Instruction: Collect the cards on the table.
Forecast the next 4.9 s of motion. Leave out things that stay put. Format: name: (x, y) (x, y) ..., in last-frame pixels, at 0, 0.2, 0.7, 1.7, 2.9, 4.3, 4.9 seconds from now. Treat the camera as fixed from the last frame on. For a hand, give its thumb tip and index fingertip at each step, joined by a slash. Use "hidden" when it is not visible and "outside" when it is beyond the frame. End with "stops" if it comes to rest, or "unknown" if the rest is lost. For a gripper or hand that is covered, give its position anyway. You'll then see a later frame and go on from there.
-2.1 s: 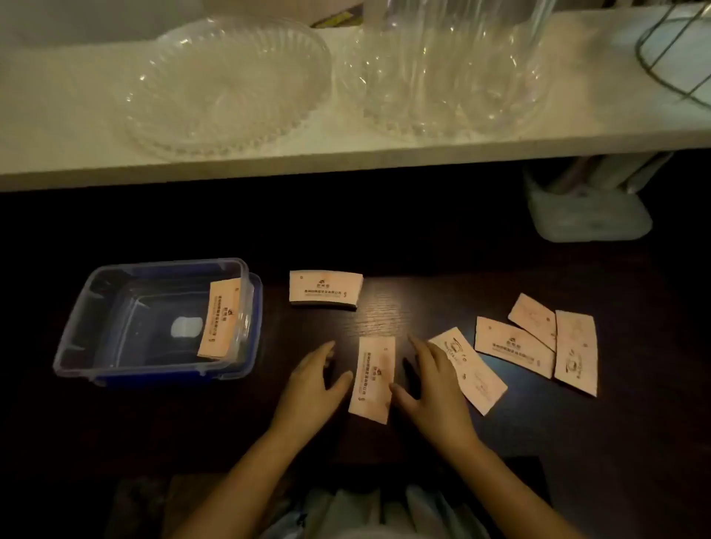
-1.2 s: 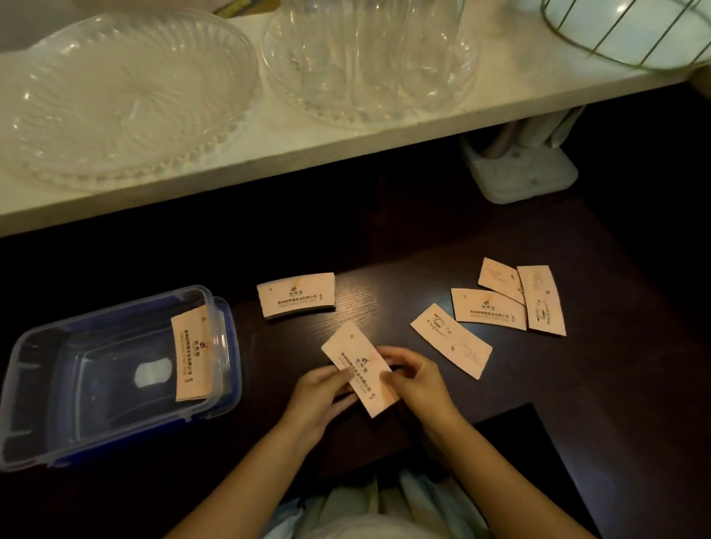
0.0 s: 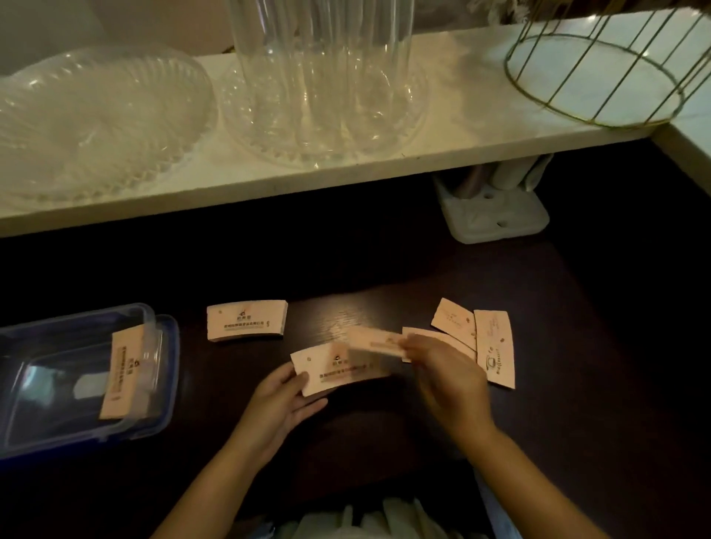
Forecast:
tan printed card: (338, 366) (328, 361) (336, 354) (347, 332) (282, 320) (322, 319) (327, 320)
tan printed card: (383, 342) (374, 372) (361, 369) (369, 352) (300, 319) (338, 319) (347, 321)
tan printed card: (494, 348) (494, 348) (495, 346) (461, 322) (315, 343) (356, 339) (357, 325)
tan printed card: (454, 321) (454, 321) (454, 321) (454, 321) (461, 322) (398, 339) (377, 345)
left hand: (307, 373)/(317, 359) (327, 373)/(332, 360) (331, 384)/(329, 363) (340, 365)/(338, 347) (285, 358)/(279, 338) (334, 357)/(327, 345) (338, 360)/(328, 341)
right hand: (411, 356)/(402, 348) (389, 394)/(387, 387) (478, 370)/(520, 342) (476, 363)/(507, 309) (464, 338)/(486, 313) (395, 337)/(432, 304) (401, 337)/(412, 339)

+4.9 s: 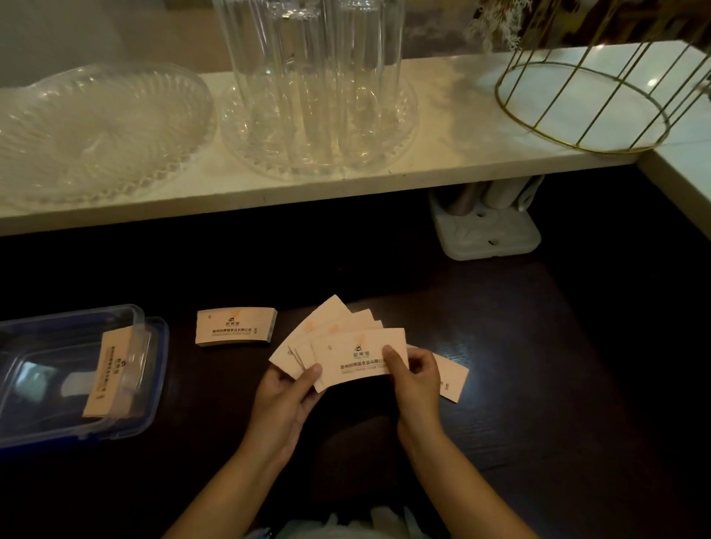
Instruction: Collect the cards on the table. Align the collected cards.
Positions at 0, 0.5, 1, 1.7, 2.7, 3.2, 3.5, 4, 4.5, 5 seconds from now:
tan printed card: (308, 329) (278, 338) (297, 332) hidden hidden hidden hidden hidden hidden hidden
tan printed card: (330, 331) (298, 338) hidden hidden hidden hidden hidden hidden hidden hidden
tan printed card: (360, 357) (319, 359) (306, 364) hidden hidden hidden hidden hidden hidden hidden
tan printed card: (444, 376) (422, 369) (355, 368) (326, 395) (313, 390) (286, 385) (241, 332) (214, 311) hidden hidden
stack of tan printed cards: (235, 326) (235, 326) (235, 326) (235, 326) (235, 326) (235, 326) (235, 326) (245, 330) (250, 330) (264, 347)
left hand: (318, 369)/(310, 350) (284, 375)/(276, 359) (297, 374)/(291, 354) (306, 394)/(311, 363) (304, 375)/(309, 362) (280, 400)/(278, 378) (232, 345)/(225, 329) (209, 327)/(202, 318) (218, 339)/(216, 327) (231, 353)/(228, 331)
right hand: (383, 350)/(393, 352) (425, 391)/(441, 344) (376, 388)/(377, 335) (360, 390)/(358, 329) (351, 382)/(345, 350) (330, 385)/(327, 364) (291, 344)/(295, 326) (263, 321)/(286, 307) (269, 324)/(275, 317) (283, 350)/(296, 308)

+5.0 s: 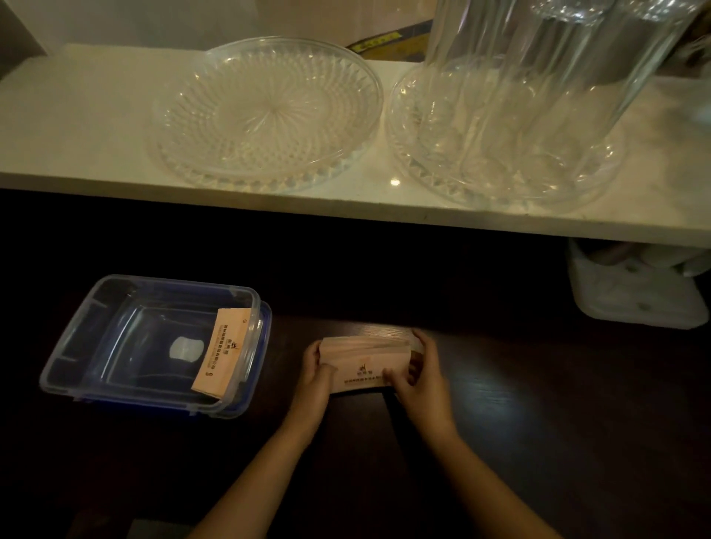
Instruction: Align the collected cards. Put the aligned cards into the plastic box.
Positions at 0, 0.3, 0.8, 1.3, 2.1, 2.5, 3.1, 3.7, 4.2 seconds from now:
stack of tan printed cards: (366, 363) (391, 393) (387, 398) (386, 398) (395, 397) (368, 373) (272, 375) (141, 340) (185, 339)
left hand: (332, 362)/(333, 337) (349, 368)/(358, 364) (379, 426)/(350, 355) (359, 415)/(356, 370) (371, 420)/(356, 375) (344, 383)/(339, 354) (251, 385)/(258, 369) (128, 339)/(127, 327) (175, 335)/(173, 326)
right hand: (385, 373)/(407, 331) (412, 416)/(426, 370) (415, 419)/(434, 375) (414, 415)/(421, 375) (425, 423)/(437, 377) (385, 405)/(393, 384) (281, 373)/(278, 356) (152, 351)/(161, 328) (209, 360)/(217, 317)

